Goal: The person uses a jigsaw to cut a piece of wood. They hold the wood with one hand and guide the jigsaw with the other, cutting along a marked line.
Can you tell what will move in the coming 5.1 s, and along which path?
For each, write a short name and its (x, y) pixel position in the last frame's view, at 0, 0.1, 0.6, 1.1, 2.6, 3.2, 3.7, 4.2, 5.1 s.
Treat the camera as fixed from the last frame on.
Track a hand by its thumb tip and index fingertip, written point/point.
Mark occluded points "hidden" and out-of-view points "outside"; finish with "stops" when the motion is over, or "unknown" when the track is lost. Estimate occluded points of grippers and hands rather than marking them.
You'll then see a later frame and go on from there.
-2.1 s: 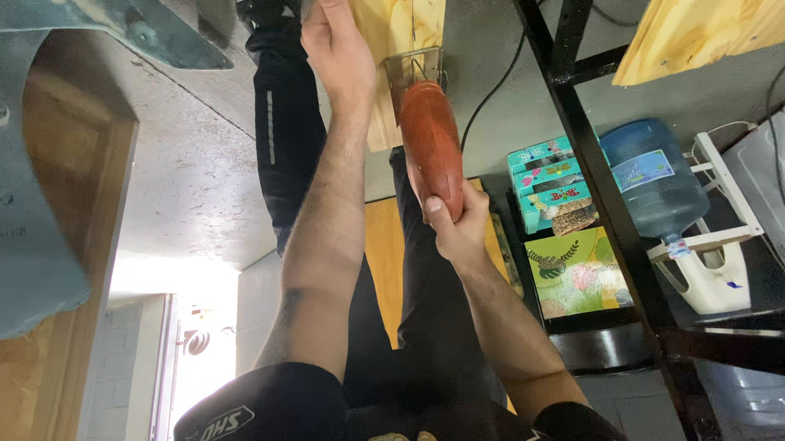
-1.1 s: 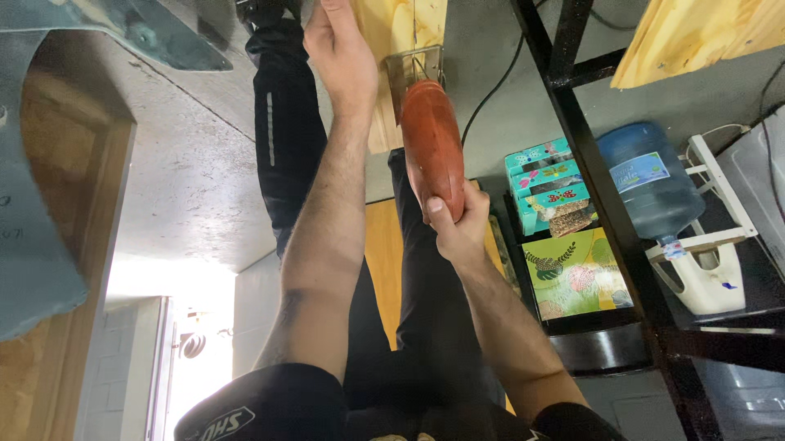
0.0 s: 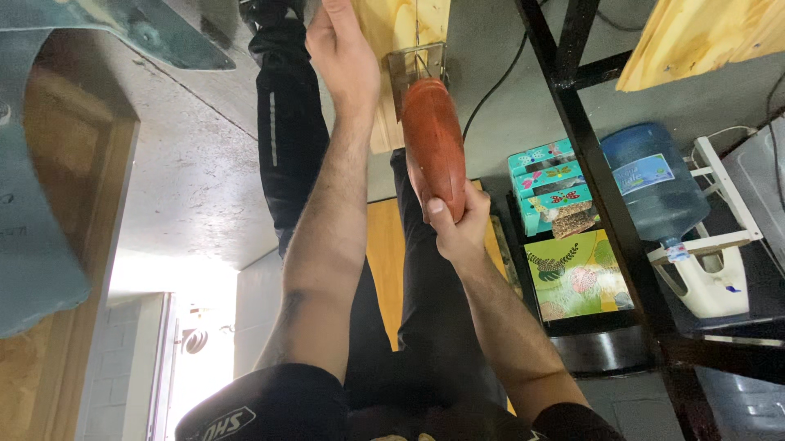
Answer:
narrow pine board: (397, 49) (397, 49) (399, 49) (396, 47) (394, 42) (393, 40) (393, 38) (392, 35) (391, 31)

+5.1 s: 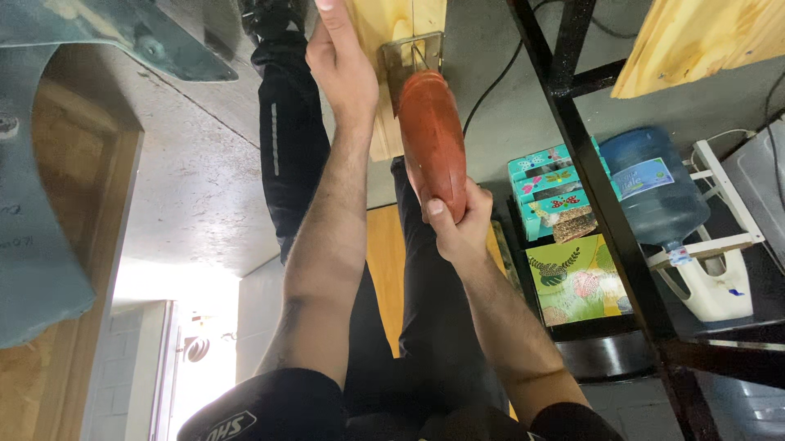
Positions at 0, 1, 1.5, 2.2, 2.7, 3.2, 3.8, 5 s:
narrow pine board: (390, 43) (389, 40) (388, 37) (388, 34) (387, 32) (386, 29) stops

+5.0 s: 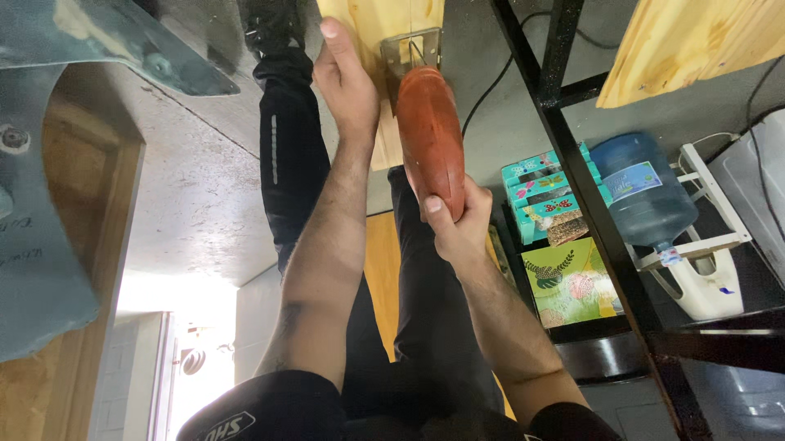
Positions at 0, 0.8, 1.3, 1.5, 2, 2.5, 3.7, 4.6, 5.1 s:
red-orange jigsaw: (429, 127) (429, 126) (428, 124) (427, 125) (427, 122) (427, 121) (427, 115) stops
narrow pine board: (384, 44) (383, 43) (382, 40) (381, 40) (380, 39) (379, 37) (379, 31) (377, 26) (377, 24)

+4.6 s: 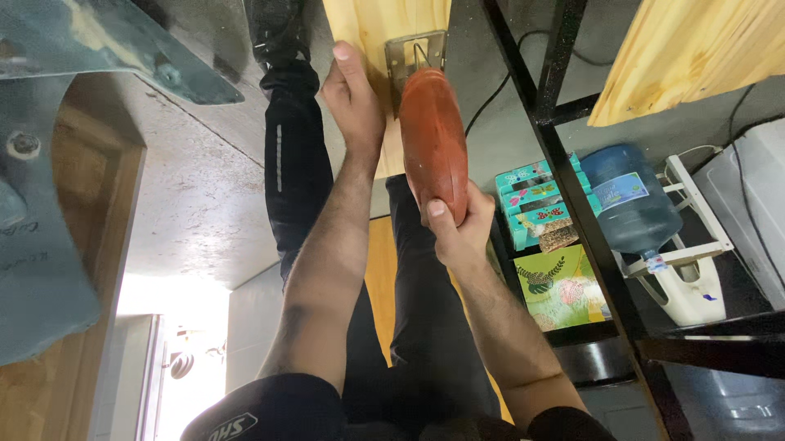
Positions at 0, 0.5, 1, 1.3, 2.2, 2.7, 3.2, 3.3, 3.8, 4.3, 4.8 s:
red-orange jigsaw: (432, 131) (433, 129) (433, 128) (432, 128) (433, 125) (433, 125) (432, 123) (431, 125) (429, 123) (436, 138) (431, 192)
narrow pine board: (388, 50) (388, 48) (389, 47) (387, 46) (388, 42) (388, 39) (387, 37) (387, 38) (388, 31) (402, 17) (395, 82)
left hand: (344, 58)/(353, 95) (344, 58)/(354, 96) (341, 58)/(356, 93) (341, 56)/(352, 96) (341, 59)/(361, 95) (341, 60)/(356, 97) (342, 60)/(354, 98) (341, 58)/(354, 97) (325, 39)/(331, 82) outside (344, 13)/(344, 75)
right hand: (437, 206)/(444, 218) (437, 206)/(446, 217) (437, 205)/(443, 212) (436, 205)/(441, 213) (437, 204)/(443, 212) (436, 204)/(440, 209) (434, 204)/(439, 211) (433, 206)/(450, 219) (431, 199)/(440, 205) (439, 211)/(442, 216) (441, 252)/(445, 256)

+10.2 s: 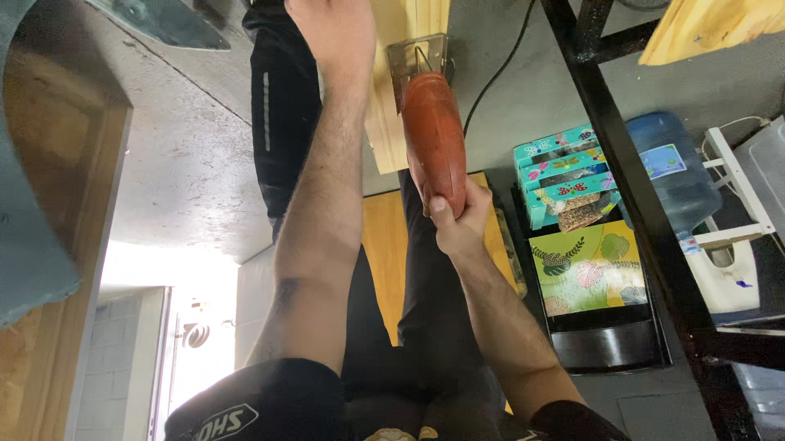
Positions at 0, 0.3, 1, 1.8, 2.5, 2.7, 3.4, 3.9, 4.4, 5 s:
red-orange jigsaw: (432, 131) (431, 129) (432, 127) (431, 125) (433, 124) (433, 123) (433, 119) (434, 116) (433, 112) (434, 109)
narrow pine board: hidden hidden hidden (393, 35) (393, 33) (394, 32) (393, 27) (392, 24) stops

